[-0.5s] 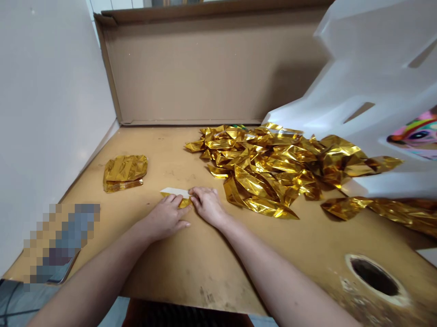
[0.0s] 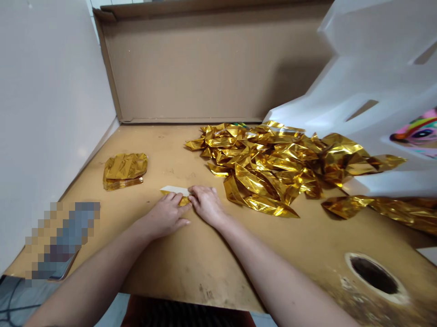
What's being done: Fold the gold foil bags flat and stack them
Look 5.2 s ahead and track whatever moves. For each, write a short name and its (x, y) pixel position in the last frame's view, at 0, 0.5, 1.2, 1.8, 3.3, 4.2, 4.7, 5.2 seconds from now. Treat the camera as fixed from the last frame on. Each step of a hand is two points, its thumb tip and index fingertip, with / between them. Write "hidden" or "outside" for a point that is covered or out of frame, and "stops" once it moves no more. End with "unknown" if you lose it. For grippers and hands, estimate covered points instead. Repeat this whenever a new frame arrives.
left hand: (189, 222)/(191, 204) (189, 220)/(189, 206) (167, 198)/(177, 200) (170, 199)/(175, 199) (171, 192)/(171, 187) (170, 192)/(173, 191) (170, 191)/(173, 192) (170, 192)/(173, 195)

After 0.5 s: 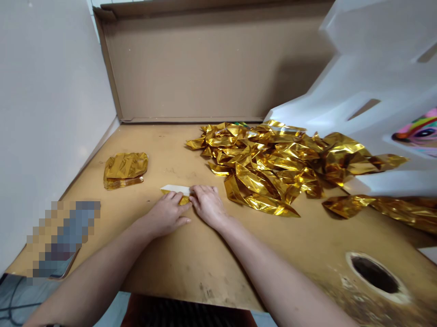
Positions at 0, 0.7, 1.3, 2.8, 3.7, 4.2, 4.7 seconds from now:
left hand: (189, 219)/(189, 205) (168, 197)/(177, 199) (170, 199)/(175, 199) (171, 192)/(172, 186) (170, 192)/(173, 190) (170, 191)/(173, 191) (171, 191)/(174, 194)

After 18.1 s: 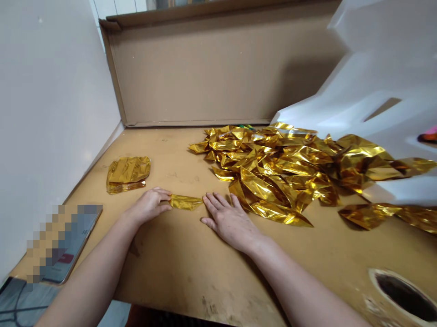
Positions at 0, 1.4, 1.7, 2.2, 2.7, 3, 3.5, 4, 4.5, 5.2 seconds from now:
left hand: (170, 207)/(175, 203) (170, 206)/(174, 203) (172, 207)/(175, 201) (172, 196)/(173, 202) (168, 195)/(172, 192) (181, 205)/(182, 210) (179, 209)/(182, 211) (168, 204)/(167, 212) (167, 202)/(167, 209) (166, 199)/(168, 206)
right hand: (201, 215)/(199, 197) (202, 216)/(202, 197) (202, 215)/(201, 198) (199, 204)/(198, 204) (200, 198)/(201, 202) (200, 199)/(200, 200) (189, 219)/(184, 203) (205, 212)/(198, 205) (206, 209)/(200, 209) (207, 209)/(201, 211)

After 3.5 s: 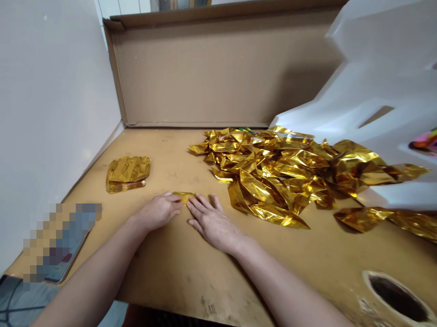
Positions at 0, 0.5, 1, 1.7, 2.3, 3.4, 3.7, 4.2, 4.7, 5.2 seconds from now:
left hand: (179, 210)/(181, 211) (167, 204)/(166, 212) (166, 202)/(166, 209) (165, 199)/(167, 206) (164, 200)/(168, 205) (168, 200)/(168, 205) (168, 199)/(167, 205) (166, 196)/(169, 200) (167, 193)/(172, 197) (182, 204)/(184, 205)
right hand: (189, 219)/(183, 203) (204, 213)/(197, 205) (205, 209)/(199, 209) (206, 210)/(200, 211) (203, 206)/(201, 210) (201, 205)/(201, 210) (199, 206)/(200, 209) (201, 202)/(199, 206) (199, 203)/(196, 201) (195, 204)/(193, 210)

